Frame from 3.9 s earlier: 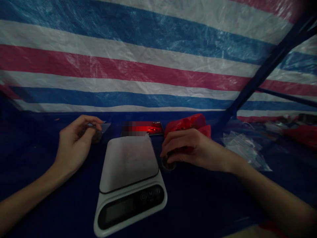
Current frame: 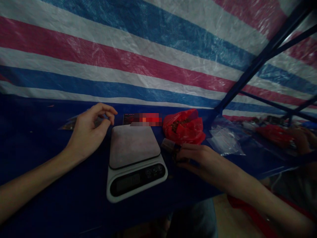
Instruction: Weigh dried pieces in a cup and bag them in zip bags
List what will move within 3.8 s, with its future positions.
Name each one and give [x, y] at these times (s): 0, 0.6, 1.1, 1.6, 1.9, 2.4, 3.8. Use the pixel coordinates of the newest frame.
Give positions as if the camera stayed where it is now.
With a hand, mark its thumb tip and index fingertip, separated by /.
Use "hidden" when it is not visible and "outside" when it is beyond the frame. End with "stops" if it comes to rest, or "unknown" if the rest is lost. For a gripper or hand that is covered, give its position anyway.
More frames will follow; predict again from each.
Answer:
right hand: [180, 163]/[175, 166] [178, 146]/[177, 146] [168, 136]/[170, 140] [177, 162]/[180, 146] [170, 153]/[169, 149] [175, 142]/[172, 142] [176, 135]/[172, 137]

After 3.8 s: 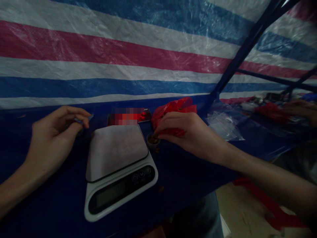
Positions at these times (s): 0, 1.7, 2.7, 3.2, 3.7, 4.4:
left hand: [84, 125]/[89, 118] [83, 123]/[84, 123] [88, 127]/[93, 120] [86, 125]/[92, 118] [85, 125]/[90, 117] [84, 124]/[93, 119]
right hand: [163, 132]/[159, 134] [174, 157]/[174, 160] [179, 147]/[180, 150] [155, 139]/[153, 139] [161, 154]/[156, 159] [155, 136]/[153, 138]

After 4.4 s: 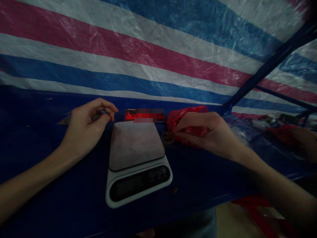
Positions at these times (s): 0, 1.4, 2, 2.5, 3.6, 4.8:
small clear plastic cup: [168, 139] [168, 139] [168, 139] [164, 128] [138, 136] [138, 136]
red plastic bag of dried pieces: [187, 124] [187, 124] [187, 124] [187, 124] [187, 124] [191, 129]
left hand: [109, 115]/[117, 111] [112, 118]/[118, 114] [111, 117]/[117, 114] [111, 117]/[118, 114] [110, 117]/[117, 113] [101, 121]/[107, 127]
right hand: [176, 138]/[174, 139] [179, 144]/[175, 147] [180, 177]/[175, 182] [163, 134]/[154, 107] [142, 122]/[140, 124] [194, 112]/[190, 118]

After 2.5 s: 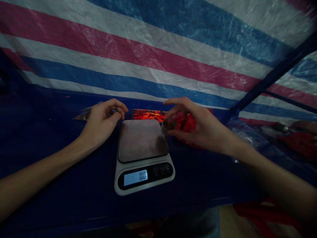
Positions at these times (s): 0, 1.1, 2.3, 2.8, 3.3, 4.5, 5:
small clear plastic cup: [168, 127] [144, 133] stops
red plastic bag of dried pieces: [192, 124] [192, 124] [195, 130] [193, 128] [193, 128] [189, 128] [189, 128]
left hand: [121, 115]/[127, 112] [120, 115]/[126, 112] [111, 119]/[116, 124] [112, 118]/[117, 123] [112, 117]/[116, 123] [116, 119]/[120, 127] [111, 116]/[117, 122]
right hand: [168, 132]/[160, 107] [149, 120]/[147, 122] [198, 114]/[194, 119] [188, 124]/[178, 123] [189, 121]/[181, 121] [184, 128]/[178, 128] [188, 120]/[185, 122]

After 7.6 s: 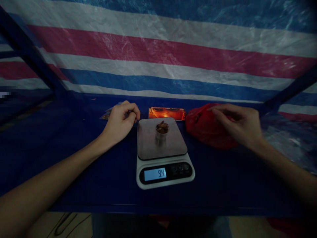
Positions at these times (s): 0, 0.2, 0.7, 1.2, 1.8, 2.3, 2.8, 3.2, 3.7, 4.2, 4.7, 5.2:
red plastic bag of dried pieces: [211, 126] [211, 126] [212, 126] [212, 126] [211, 126] [218, 123] [221, 124] [212, 127] [215, 127] [216, 128] [220, 129] [220, 129]
right hand: [213, 109]/[208, 111] [212, 112]/[208, 114] [226, 115]/[211, 112] [209, 128]/[205, 114] [207, 118]/[212, 117] [230, 103]/[233, 106] [242, 115]/[223, 121] [201, 127]/[191, 123] [207, 119]/[203, 120] [206, 122]/[203, 124] [266, 111]/[260, 108] [295, 148]/[297, 148]

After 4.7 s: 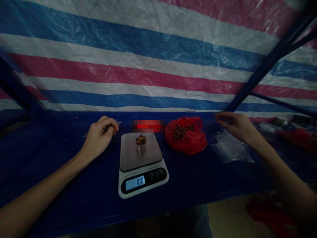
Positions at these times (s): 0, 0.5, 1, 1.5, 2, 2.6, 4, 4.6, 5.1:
small clear plastic cup: [141, 144] [141, 144] [141, 144] [141, 144] [141, 144] [141, 144] [135, 123] [132, 124] [154, 119]
small clear zip bag: hidden hidden [222, 140] [183, 105] [140, 105] [127, 125] [125, 129] [126, 130] [120, 122]
left hand: [113, 129]/[117, 132] [115, 130]/[118, 131] [114, 130]/[118, 131] [157, 112]/[162, 95] [142, 111]/[148, 107] [127, 128]/[131, 120] [132, 131]/[132, 124] [134, 132]/[133, 124] [131, 120]/[126, 113]
right hand: [216, 120]/[213, 118] [237, 146]/[240, 145] [227, 142]/[227, 144] [201, 99]/[198, 102] [140, 118]/[136, 115] [151, 137]/[139, 134] [134, 132]/[135, 120] [133, 129]/[125, 125] [151, 121]/[151, 120]

